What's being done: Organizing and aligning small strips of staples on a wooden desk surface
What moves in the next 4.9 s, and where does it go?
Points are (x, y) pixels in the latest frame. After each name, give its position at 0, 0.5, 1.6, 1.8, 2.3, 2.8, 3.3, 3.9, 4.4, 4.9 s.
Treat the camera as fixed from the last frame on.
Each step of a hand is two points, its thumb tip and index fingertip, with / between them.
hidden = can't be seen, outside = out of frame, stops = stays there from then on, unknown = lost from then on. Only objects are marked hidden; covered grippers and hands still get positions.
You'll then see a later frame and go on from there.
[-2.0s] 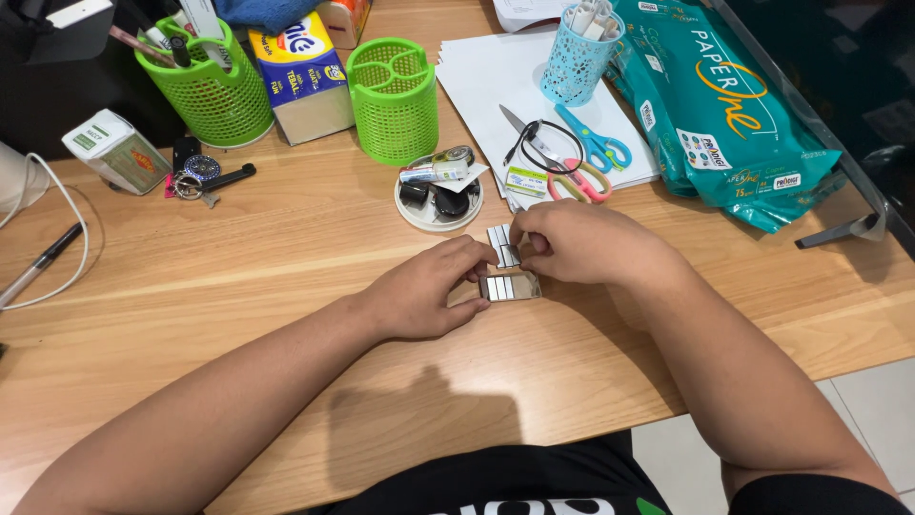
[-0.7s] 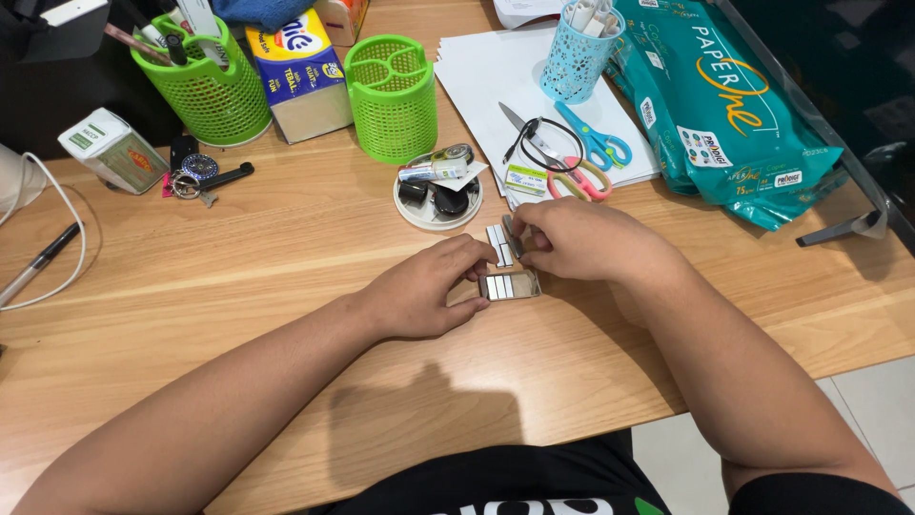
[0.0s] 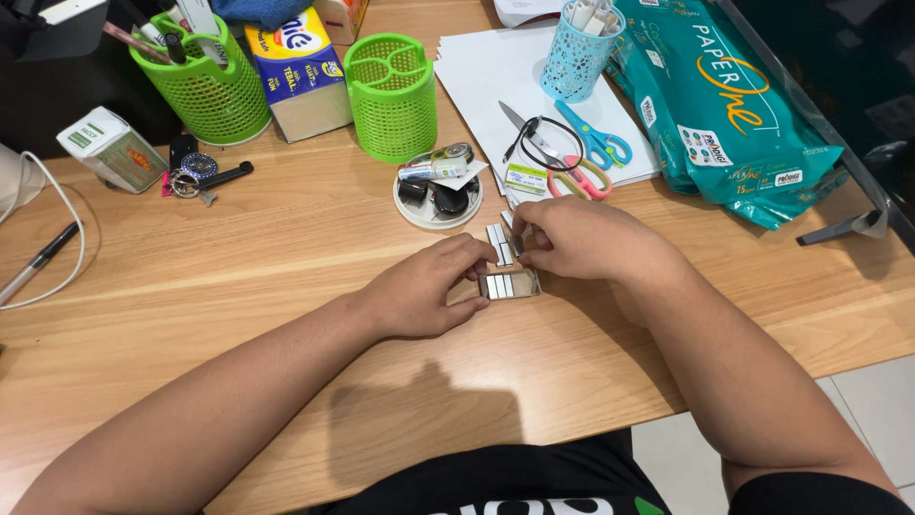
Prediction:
small open staple box tray: (510, 283) (510, 285) (501, 285) (501, 285) (502, 286) (504, 286) (505, 286) (505, 286) (505, 286) (559, 296)
silver staple strip: (516, 246) (516, 247) (510, 282) (510, 282) (508, 283) (508, 284) (509, 286) (512, 283) (509, 285) (566, 297)
left hand: (483, 302)/(496, 262) (483, 303)/(496, 263) (486, 303)/(497, 266) (486, 303)/(494, 278) (487, 304)/(492, 279) (486, 305)/(492, 279) (487, 304)/(493, 280) (486, 304)/(492, 279) (486, 304)/(492, 280) (541, 311)/(551, 290)
right hand: (529, 260)/(523, 237) (531, 262)/(527, 241) (522, 297)/(519, 274) (523, 299)/(519, 275) (522, 301)/(517, 276) (518, 283)/(519, 274) (520, 284)/(525, 275) (525, 283)/(522, 280) (516, 280)/(514, 277) (569, 294)/(567, 289)

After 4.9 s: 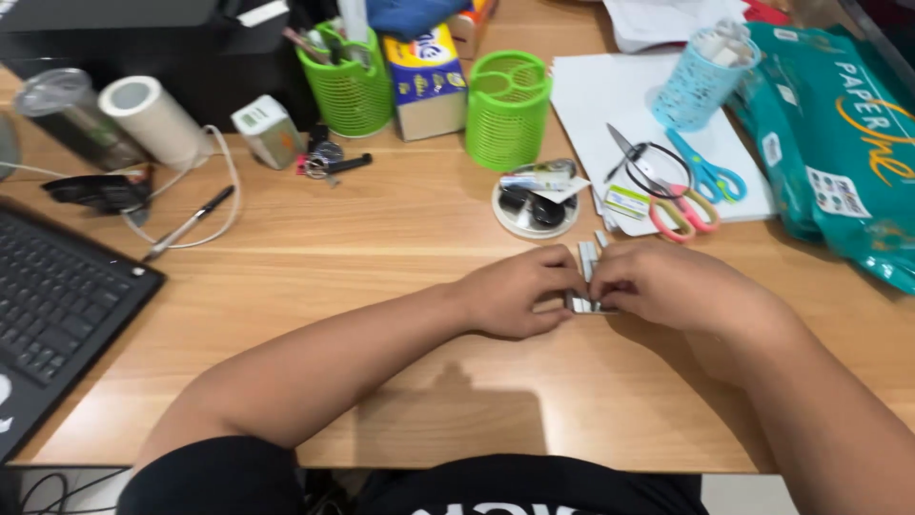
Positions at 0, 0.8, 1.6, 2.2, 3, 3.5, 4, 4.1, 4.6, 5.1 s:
small open staple box tray: (589, 302) (539, 287) (534, 286) (535, 287) (537, 287) (537, 287) (535, 285) stops
silver staple strip: (595, 303) (540, 281) (541, 281) (542, 282) (547, 279) (554, 263) (551, 270) (549, 275) (542, 282) (538, 280)
left hand: (570, 316)/(582, 296) (512, 303)/(533, 282) (514, 305)/(528, 282) (513, 304)/(531, 286) (513, 304)/(531, 279) (512, 304)/(525, 278) stops
right hand: (598, 300)/(596, 295) (549, 276)/(549, 270) (558, 287)/(557, 282) (559, 284)/(556, 280) (560, 280)/(556, 274) (559, 271)/(542, 266) (565, 280)/(549, 274) (561, 284)/(550, 275) (542, 304)/(554, 288) (540, 302)/(551, 285)

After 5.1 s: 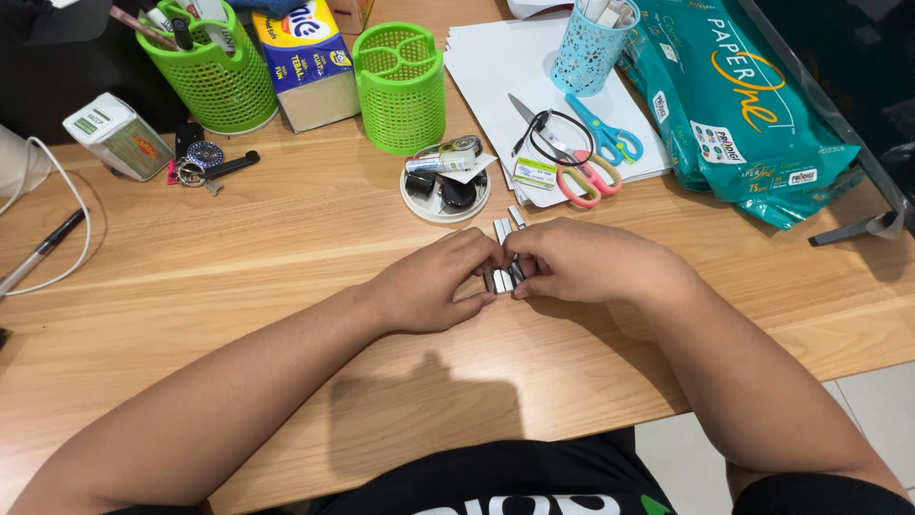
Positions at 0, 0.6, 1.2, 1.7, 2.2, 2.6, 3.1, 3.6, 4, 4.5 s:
silver staple strip: hidden hidden (522, 247) (522, 248) (529, 247) (528, 246) (523, 277) stops
right hand: (519, 295)/(530, 278) (532, 288)/(531, 271) (548, 253)/(539, 245) (539, 256)/(528, 243) (543, 257)/(536, 238) (541, 259)/(538, 239) (537, 294)/(538, 274) (537, 286)/(538, 267) (543, 283)/(539, 269) (544, 285)/(542, 285)

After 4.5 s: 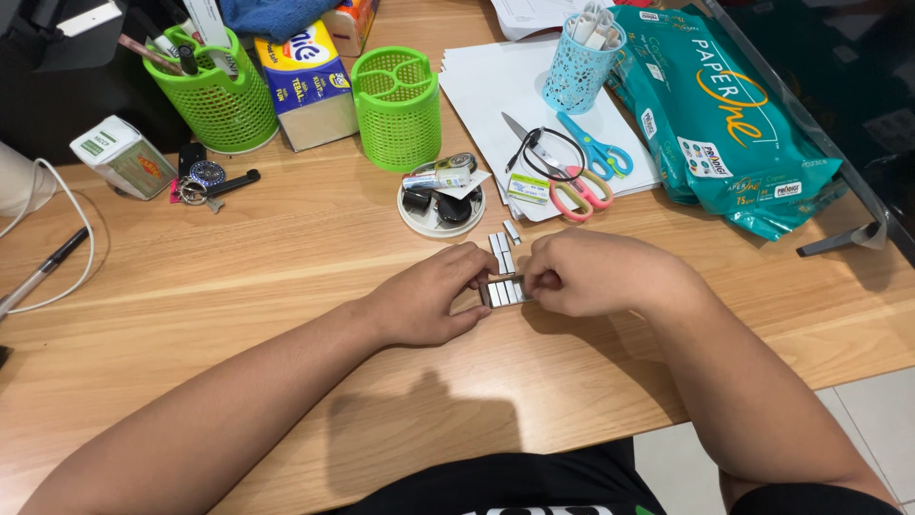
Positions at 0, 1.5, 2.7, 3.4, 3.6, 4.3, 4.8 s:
silver staple strip: hidden (513, 235) (513, 250) (515, 246) (516, 246) (519, 280) (518, 282)
right hand: (540, 298)/(537, 297) (536, 236)/(523, 233) (524, 253)/(517, 247) (532, 253)/(526, 245) (530, 257)/(522, 245) (531, 276)/(526, 270) (538, 291)/(534, 290)

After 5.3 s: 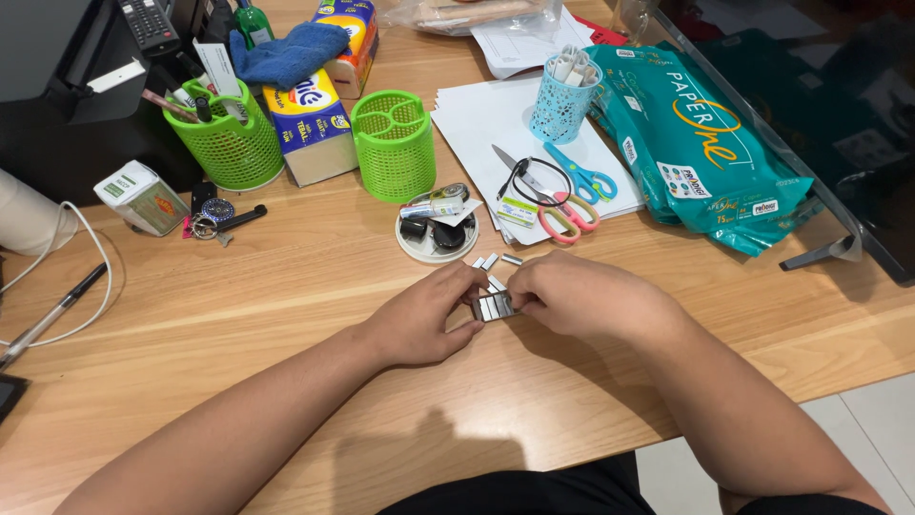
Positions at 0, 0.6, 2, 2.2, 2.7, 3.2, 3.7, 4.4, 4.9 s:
right hand: (528, 309)/(524, 312) (529, 303)/(522, 309) (523, 311)/(509, 289) (522, 309)/(508, 296) (520, 303)/(516, 301) (520, 297)/(513, 298) (521, 297)/(516, 298) (521, 296)/(514, 290) (530, 295)/(527, 303)

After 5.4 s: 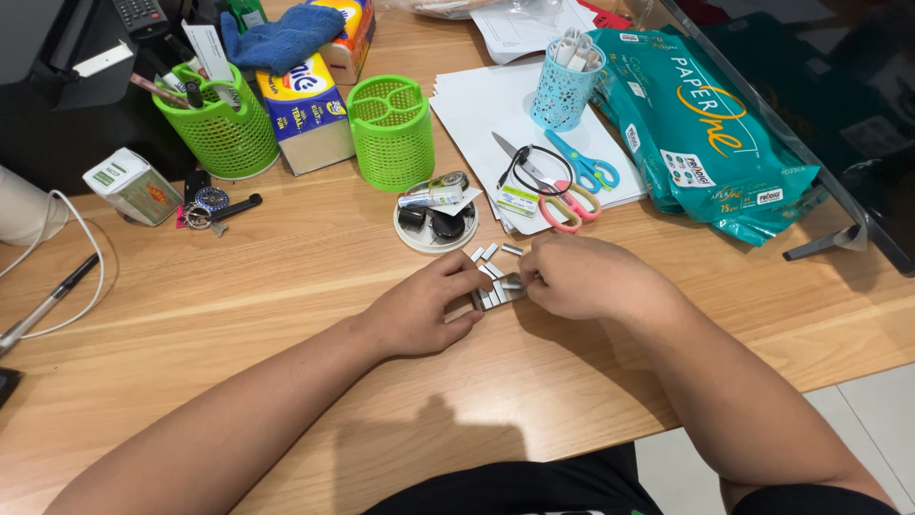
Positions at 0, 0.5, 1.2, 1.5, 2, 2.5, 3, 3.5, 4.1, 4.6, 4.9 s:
right hand: (536, 281)/(540, 293) (530, 293)/(525, 298) (514, 291)/(521, 287) (505, 285)/(523, 286) (516, 278)/(524, 282) (513, 289)/(522, 287) (511, 285)/(519, 284) (510, 289)/(522, 292) (510, 289)/(521, 292) (520, 286)/(522, 288) (520, 280)/(516, 281)

